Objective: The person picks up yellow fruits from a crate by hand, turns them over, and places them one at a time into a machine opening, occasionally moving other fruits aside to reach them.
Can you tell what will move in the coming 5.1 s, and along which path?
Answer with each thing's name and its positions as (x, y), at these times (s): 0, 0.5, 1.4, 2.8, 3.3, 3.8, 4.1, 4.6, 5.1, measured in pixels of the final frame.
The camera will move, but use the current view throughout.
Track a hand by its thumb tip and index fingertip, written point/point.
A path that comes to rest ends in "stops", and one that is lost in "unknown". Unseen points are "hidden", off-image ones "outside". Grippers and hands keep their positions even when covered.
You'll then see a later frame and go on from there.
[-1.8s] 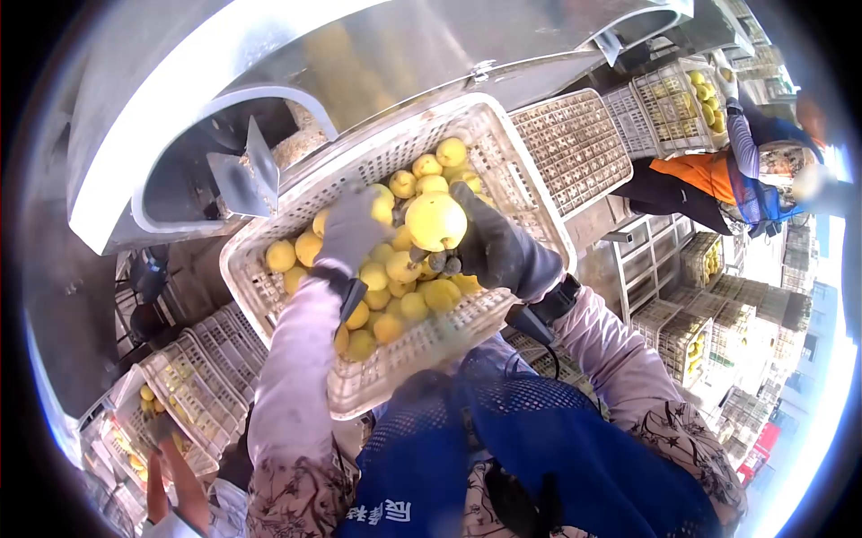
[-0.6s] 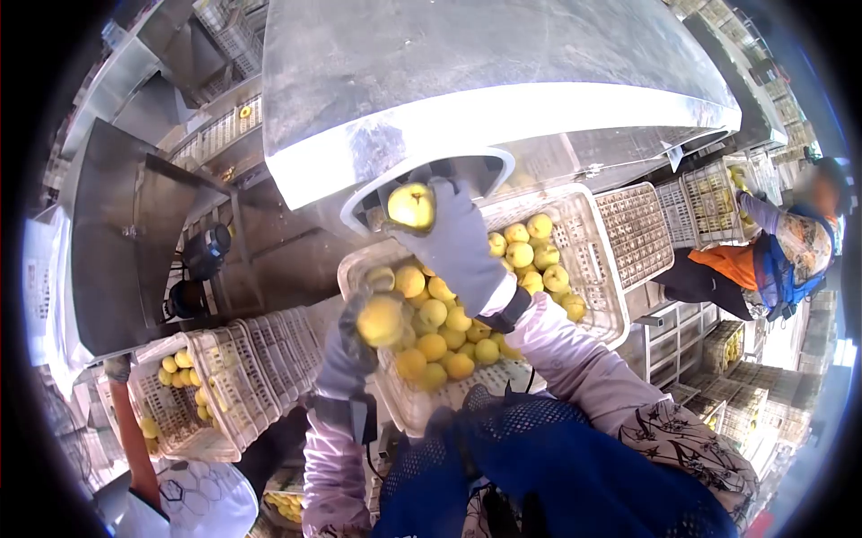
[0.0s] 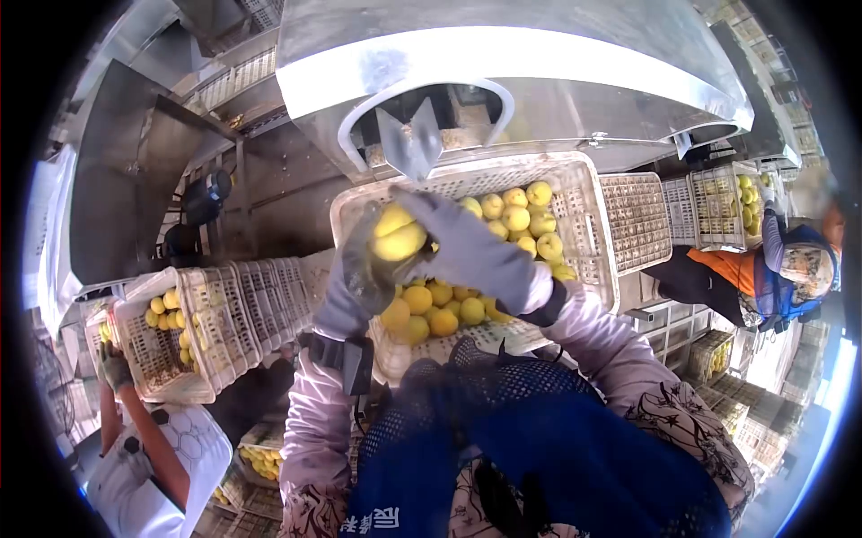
yellow fruit: (397, 233) (415, 208) hidden hidden hidden hidden hidden hidden hidden
yellow fruit: hidden hidden (432, 210) (402, 124) hidden hidden hidden hidden hidden
yellow fruit: hidden hidden hidden (364, 274) (424, 232) (446, 220) (429, 196) (414, 157) hidden
left hand: (407, 246)/(392, 205) (386, 231)/(398, 207) (410, 233)/(403, 207) (362, 273)/(371, 255) (391, 245)/(399, 217) (408, 253)/(418, 208) (430, 199)/(425, 176) (391, 212)/(379, 189) (406, 247)/(385, 214)
right hand: (407, 250)/(410, 173) (411, 239)/(426, 168) (433, 217)/(454, 202) (382, 134)/(417, 94) (434, 267)/(450, 220) (454, 251)/(463, 179) (422, 229)/(442, 154) (405, 180)/(432, 116) (449, 235)/(470, 192)

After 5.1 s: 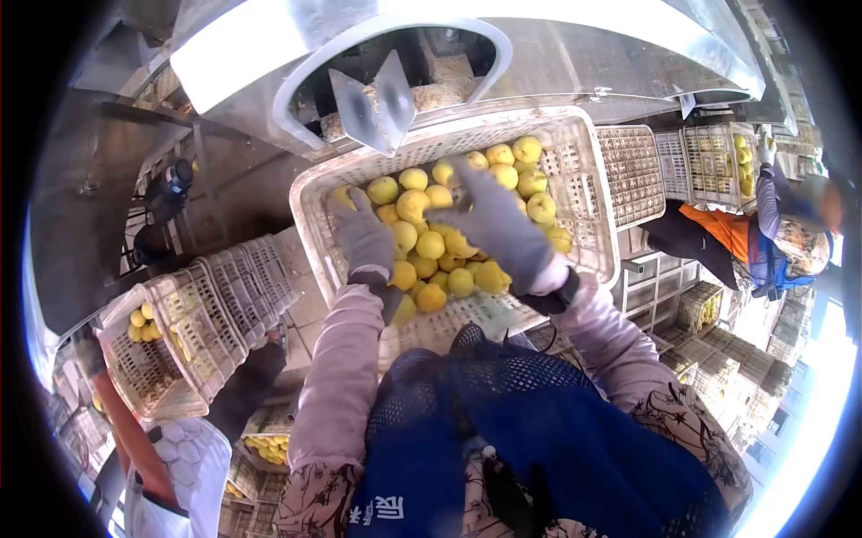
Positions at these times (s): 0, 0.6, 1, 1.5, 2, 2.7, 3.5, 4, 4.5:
yellow fruit: hidden (443, 195) (476, 179) (419, 205) (377, 118) hidden hidden hidden hidden
yellow fruit: hidden hidden hidden (360, 228) (328, 219) (387, 214) (369, 96) hidden hidden
yellow fruit: hidden hidden hidden (348, 292) (325, 282) (374, 290) (344, 278) (384, 210) (391, 162)
left hand: (382, 221)/(355, 188) (410, 253)/(399, 229) (406, 229)/(407, 210) (336, 237)/(364, 227) (308, 236)/(318, 200) (363, 244)/(383, 209) (344, 245)/(327, 190) (379, 212)/(379, 171) (402, 185)/(337, 107)
right hand: (431, 213)/(452, 159) (451, 202)/(440, 197) (500, 174)/(468, 161) (417, 253)/(397, 152) (347, 154)/(398, 79) (398, 255)/(390, 169) (352, 110)/(382, 69) (388, 256)/(390, 161) (384, 214)/(399, 121)

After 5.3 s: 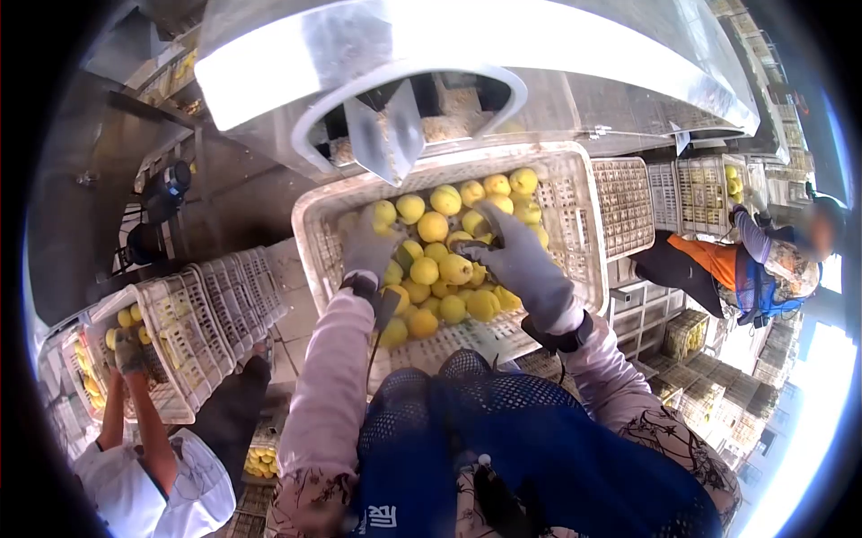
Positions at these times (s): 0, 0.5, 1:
left hand: (398, 229)/(369, 203) (433, 271)/(419, 252) (420, 281)/(412, 254)
right hand: (456, 248)/(479, 200) (417, 229)/(440, 213) (418, 219)/(430, 218)

